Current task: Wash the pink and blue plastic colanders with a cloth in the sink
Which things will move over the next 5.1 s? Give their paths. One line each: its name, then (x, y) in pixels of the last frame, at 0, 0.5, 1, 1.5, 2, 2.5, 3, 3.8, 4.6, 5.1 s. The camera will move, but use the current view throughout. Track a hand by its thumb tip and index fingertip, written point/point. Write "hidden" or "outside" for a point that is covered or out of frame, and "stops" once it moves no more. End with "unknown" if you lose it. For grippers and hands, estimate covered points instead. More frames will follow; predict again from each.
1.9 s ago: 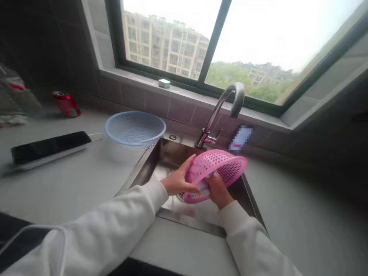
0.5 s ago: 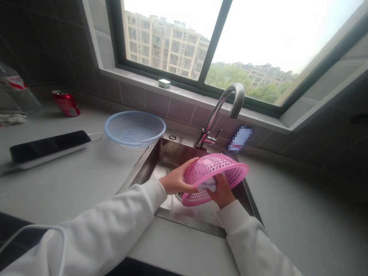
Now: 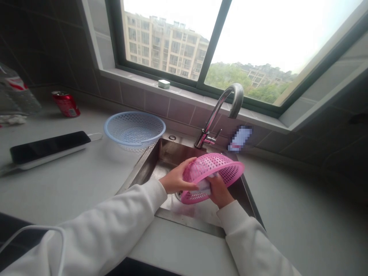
white and grey striped cloth: (204, 186) (198, 189) (202, 187) (207, 184) (205, 187) (204, 187) (199, 188) (197, 188) (203, 185) (207, 184)
right hand: (202, 174)/(201, 166) (200, 174)/(199, 168) (202, 173)/(201, 168) (208, 168)/(206, 163) (205, 171)/(202, 166) (201, 173)/(201, 166) (198, 175)/(199, 166) (196, 178)/(199, 169) unknown

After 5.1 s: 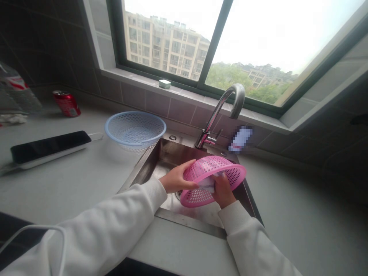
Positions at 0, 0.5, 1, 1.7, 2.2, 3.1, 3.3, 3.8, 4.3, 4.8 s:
pink plastic colander: (212, 179) (212, 176) (211, 183) (209, 179) (210, 181) (211, 181) (210, 175) (212, 174) (213, 173) (209, 172)
white and grey striped cloth: (207, 184) (209, 182) (196, 191) (203, 184) (196, 188) (192, 192) (200, 184) (192, 181) (193, 179) (195, 179)
left hand: (200, 189)/(197, 160) (200, 192)/(195, 158) (199, 186)/(197, 160) (200, 185)/(196, 158) (200, 184)/(197, 158) (197, 177)/(193, 159) (196, 171)/(191, 156) (193, 166)/(195, 156) (193, 166)/(196, 157) (195, 171)/(192, 152)
right hand: (206, 170)/(208, 165) (206, 170)/(208, 162) (195, 181)/(197, 171) (201, 175)/(203, 168) (196, 179)/(198, 171) (192, 189)/(185, 179) (204, 181)/(199, 176) (193, 182)/(189, 173) (196, 181)/(192, 172) (201, 179)/(196, 173)

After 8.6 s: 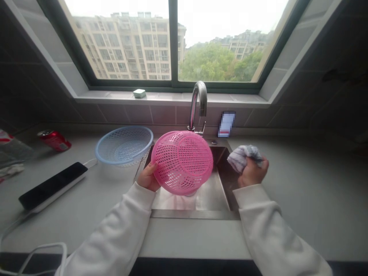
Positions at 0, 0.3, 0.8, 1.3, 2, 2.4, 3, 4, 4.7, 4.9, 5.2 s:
pink plastic colander: (182, 163) (182, 168) (190, 190) (188, 191) (174, 163) (177, 169) (181, 180) (187, 166) (186, 170) (184, 169) (182, 167)
white and grey striped cloth: (243, 157) (198, 179) (204, 157) (220, 156) (216, 174) (180, 191) (210, 155) (206, 162) (208, 163) (211, 159) (225, 159)
left hand: (161, 161)/(166, 153) (180, 177)/(181, 164) (188, 193)/(191, 180) (170, 199)/(177, 181) (147, 159)/(155, 151) unknown
right hand: (250, 154)/(260, 155) (201, 183)/(199, 177) (205, 157)/(202, 148) (215, 152)/(215, 147) (215, 170)/(222, 166) (178, 193)/(182, 187) (210, 154)/(214, 148) (206, 165)/(208, 157) (209, 162)/(211, 156) (213, 160)/(215, 155) (229, 156)/(231, 150)

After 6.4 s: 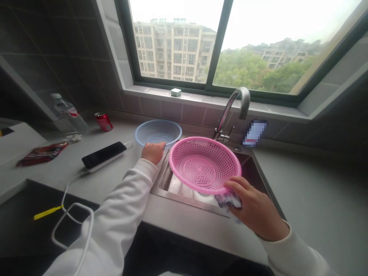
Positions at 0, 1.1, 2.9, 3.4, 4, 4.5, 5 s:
pink plastic colander: (205, 165) (148, 140) stops
blue plastic colander: (158, 134) (185, 140) (199, 162) (200, 162) (202, 160) (209, 158) (214, 175)
white and grey striped cloth: (228, 202) (220, 173) (220, 188) (220, 188) (217, 186) (245, 173) (233, 172)
left hand: (163, 148)/(165, 146) (189, 163)/(192, 163) unknown
right hand: (232, 200)/(223, 185) (219, 177)/(217, 160) (220, 192)/(216, 178) (220, 191)/(216, 178) (221, 191)/(216, 177) (247, 177)/(250, 168) (231, 173)/(229, 166)

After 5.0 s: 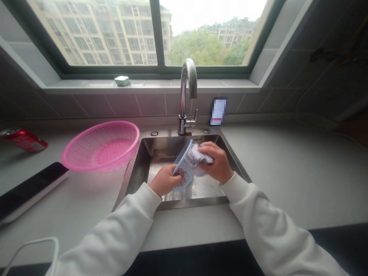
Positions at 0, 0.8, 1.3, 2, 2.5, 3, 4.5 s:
blue plastic colander: (183, 166) (183, 163) (185, 173) (187, 176) (189, 166) (184, 171) (184, 175)
white and grey striped cloth: (200, 158) (198, 148) (197, 152) (194, 161) (217, 148) (200, 160) (193, 159)
left hand: (186, 178)/(186, 177) (182, 168)/(184, 159) (185, 169)/(181, 169) (185, 168)/(181, 170) (181, 172)/(179, 163) (183, 173)/(180, 168) (180, 164)/(178, 169)
right hand: (198, 159)/(195, 153) (197, 150)/(197, 140) (200, 156)/(196, 150) (198, 163)/(194, 157) (219, 143)/(219, 141) (201, 161)/(198, 154) (196, 163)/(192, 157)

